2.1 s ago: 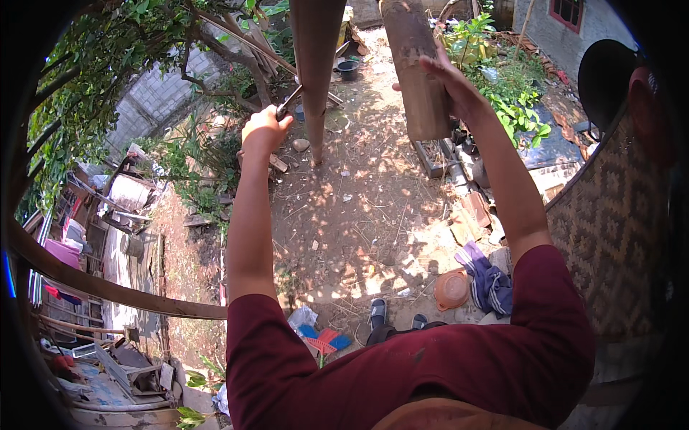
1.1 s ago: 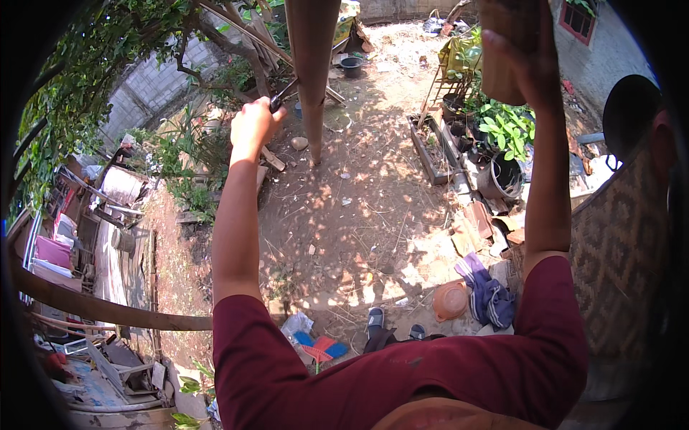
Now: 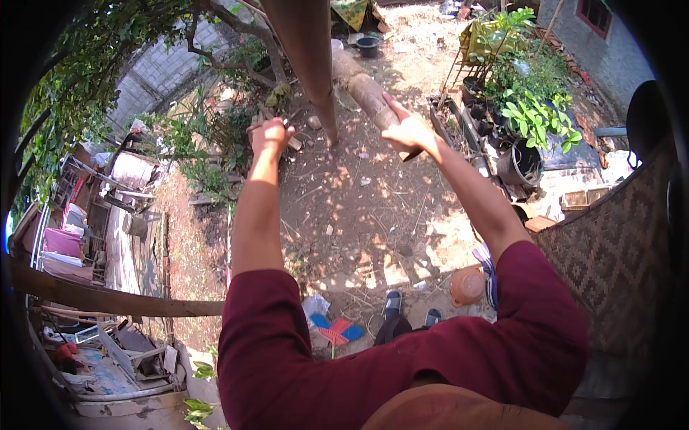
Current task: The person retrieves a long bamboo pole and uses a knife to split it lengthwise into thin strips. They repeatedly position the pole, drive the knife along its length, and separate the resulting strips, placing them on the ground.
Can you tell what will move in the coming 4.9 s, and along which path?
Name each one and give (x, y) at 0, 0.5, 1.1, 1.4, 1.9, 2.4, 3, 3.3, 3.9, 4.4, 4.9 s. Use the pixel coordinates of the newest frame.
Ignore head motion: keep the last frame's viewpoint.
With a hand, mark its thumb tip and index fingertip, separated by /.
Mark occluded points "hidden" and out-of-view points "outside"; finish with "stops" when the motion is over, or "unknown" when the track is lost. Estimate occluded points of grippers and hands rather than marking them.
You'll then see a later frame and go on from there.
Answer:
long knife with black handle: (261, 126) (339, 136) (389, 258) (408, 311) stops
short thick bamboo club: (369, 97) (441, 113) (458, 220) (442, 405) (465, 393) (453, 392) (453, 392) (453, 392) (453, 392) (453, 392) hidden
long bamboo pole: (312, 64) (424, 76) (451, 273) (423, 301) (403, 306) (396, 305) (402, 311) (398, 313) (394, 311) (366, 289) (375, 307)
left hand: (289, 127)/(275, 127) (339, 142)/(322, 133) (461, 320)/(497, 299) (440, 360)/(460, 354) (424, 359)/(429, 357) (409, 363)/(414, 354) (415, 366)/(406, 365) (420, 362)/(414, 367) (418, 372)/(423, 376) (416, 389)/(415, 391) (390, 397)/(383, 390)
right hand: (381, 138)/(385, 96) (408, 114)/(472, 76) (462, 303)/(473, 276) (440, 393)/(450, 383) (450, 408)/(467, 403) (434, 418)/(446, 415) (431, 378)/(436, 374) (422, 375)/(429, 368) (426, 379)/(427, 386) (422, 388)/(415, 395) (398, 390)/(387, 396)

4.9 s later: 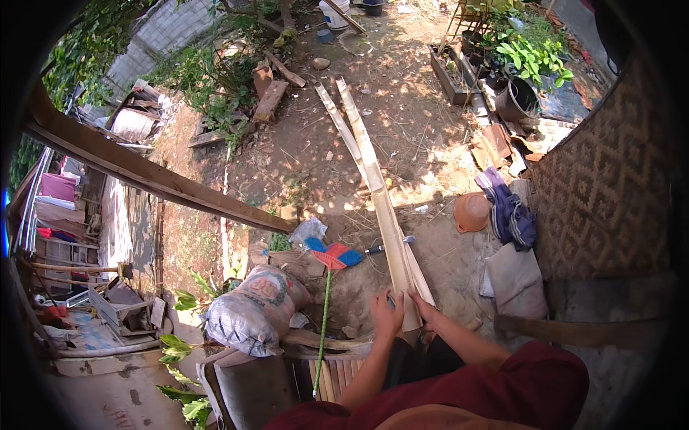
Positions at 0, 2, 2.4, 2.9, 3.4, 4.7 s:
long knife with black handle: (381, 248) (398, 239) (442, 240) (525, 21) outside outside
long bamboo pole: (378, 191) (318, 212) (318, 148) (346, 65) (348, 57) (333, 42)
left hand: (400, 296)/(390, 292) (308, 343)/(305, 344) (281, 285)/(263, 249) (438, 18)/outside (433, 12)/outside unknown
right hand: (409, 289)/(395, 302) (388, 249)/(389, 251) (439, 229)/(438, 237) (526, 137)/(520, 113) (505, 90)/(503, 61) (480, 63)/(474, 50)

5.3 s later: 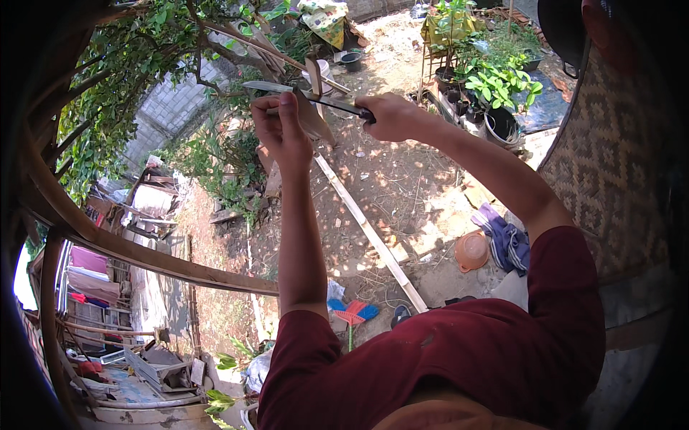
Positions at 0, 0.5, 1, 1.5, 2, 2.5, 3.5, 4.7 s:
long knife with black handle: (320, 100) (329, 95) (344, 85) (376, 93) (387, 90) (407, 87) (407, 86) (457, 268)
long bamboo pole: (308, 113) (306, 100) (313, 84) (351, 80) (356, 87) (363, 85) (370, 88) (424, 186)
left hand: (288, 97)/(285, 105) (271, 70)/(272, 73) (281, 61)/(283, 53) (357, 72)/(358, 68) (368, 70)/(369, 67) outside (407, 70)/(405, 61) (490, 217)/(493, 209)
right hand: (368, 124)/(366, 118) (364, 93)/(361, 89) (367, 154)/(361, 133) (380, 168)/(392, 142) (386, 163)/(401, 136) (403, 161)/(412, 145) (406, 138)/(414, 134) (464, 296)/(454, 298)

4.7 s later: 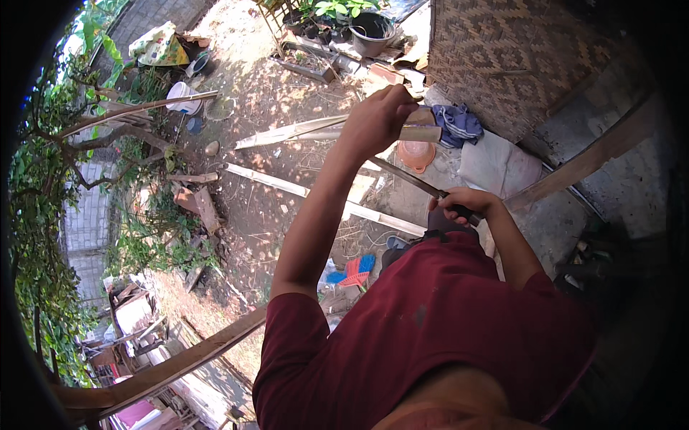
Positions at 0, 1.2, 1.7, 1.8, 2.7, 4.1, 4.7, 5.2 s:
long knife with black handle: (415, 181) (469, 186) (455, 188) (453, 194) (344, 176) (173, 273) (157, 269) (141, 248)
long bamboo pole: (328, 128) (325, 167) stops
split bamboo half: (350, 207) (350, 207) (357, 208) (351, 211) (237, 258) (166, 263) (157, 254) (133, 248)
left hand: (413, 112)/(410, 103) (443, 248)/(440, 252) (446, 247)/(444, 249) (446, 253)/(444, 255) (263, 282)/(226, 297) (185, 273)/(155, 281) (174, 269)/(147, 276) unknown
right hand: (441, 201)/(432, 209) (480, 211)/(479, 208) (472, 214)/(471, 208) (472, 217)/(470, 212) (390, 207)/(377, 198) (261, 269)/(248, 253) (250, 260)/(232, 241) (231, 248)/(218, 231)

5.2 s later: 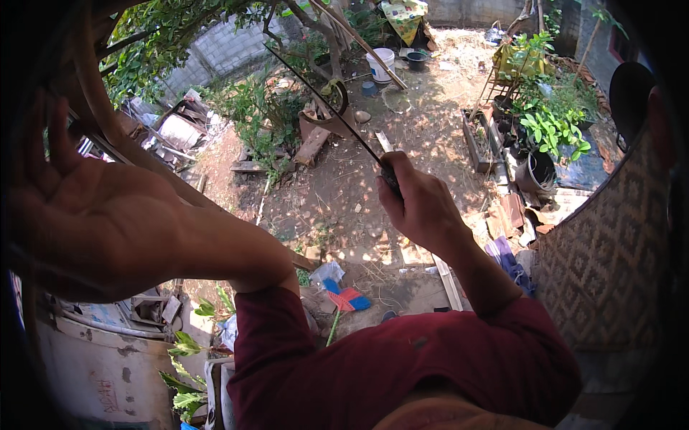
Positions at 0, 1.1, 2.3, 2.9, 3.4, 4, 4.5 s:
long knife with black handle: (336, 115) (373, 98) (354, 109) (319, 71) (330, 105) (336, 110) (339, 93)
split bamboo half: (332, 107) (351, 72) (322, 75) (301, 72) (295, 77) (309, 74) (316, 78)
right hand: (382, 187)/(388, 171) (377, 111)/(382, 110) (351, 119)/(360, 116) (328, 90)/(335, 84) (330, 114)/(338, 112) (328, 112)/(335, 115) (356, 106)/(357, 106)

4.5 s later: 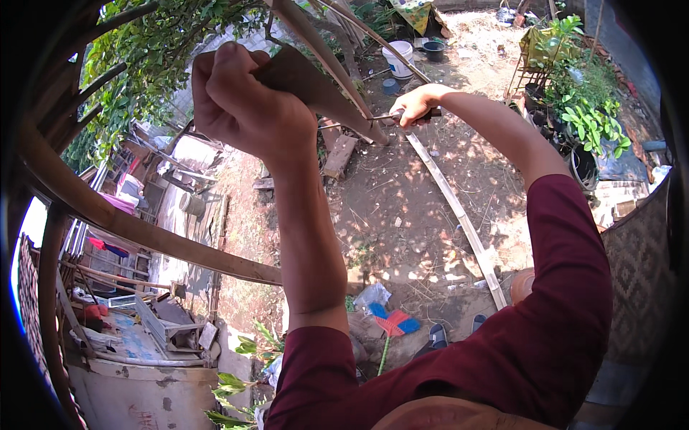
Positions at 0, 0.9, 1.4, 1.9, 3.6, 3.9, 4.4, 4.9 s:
long knife with black handle: (374, 119) (383, 136) (372, 142) (374, 146) (378, 151) (384, 153) (401, 155) (390, 159)
split bamboo half: (334, 97) (344, 85) (315, 96) (325, 98) (348, 113) (361, 110) (388, 130) (354, 110)
left hand: (202, 61)/(234, 72) outside/(255, 2) (254, 35)/(245, 37) (272, 46)/(260, 31) (337, 75)/(320, 57) (365, 61)/(346, 37) (410, 54)/(383, 31) (342, 76)/(338, 54)
right hand: (399, 136)/(399, 134) (380, 149)/(389, 143) (368, 152)/(376, 142) (372, 158)/(378, 147) (381, 164)/(394, 169) (384, 159)/(397, 164) (398, 168)/(407, 164) (387, 167)/(396, 161)

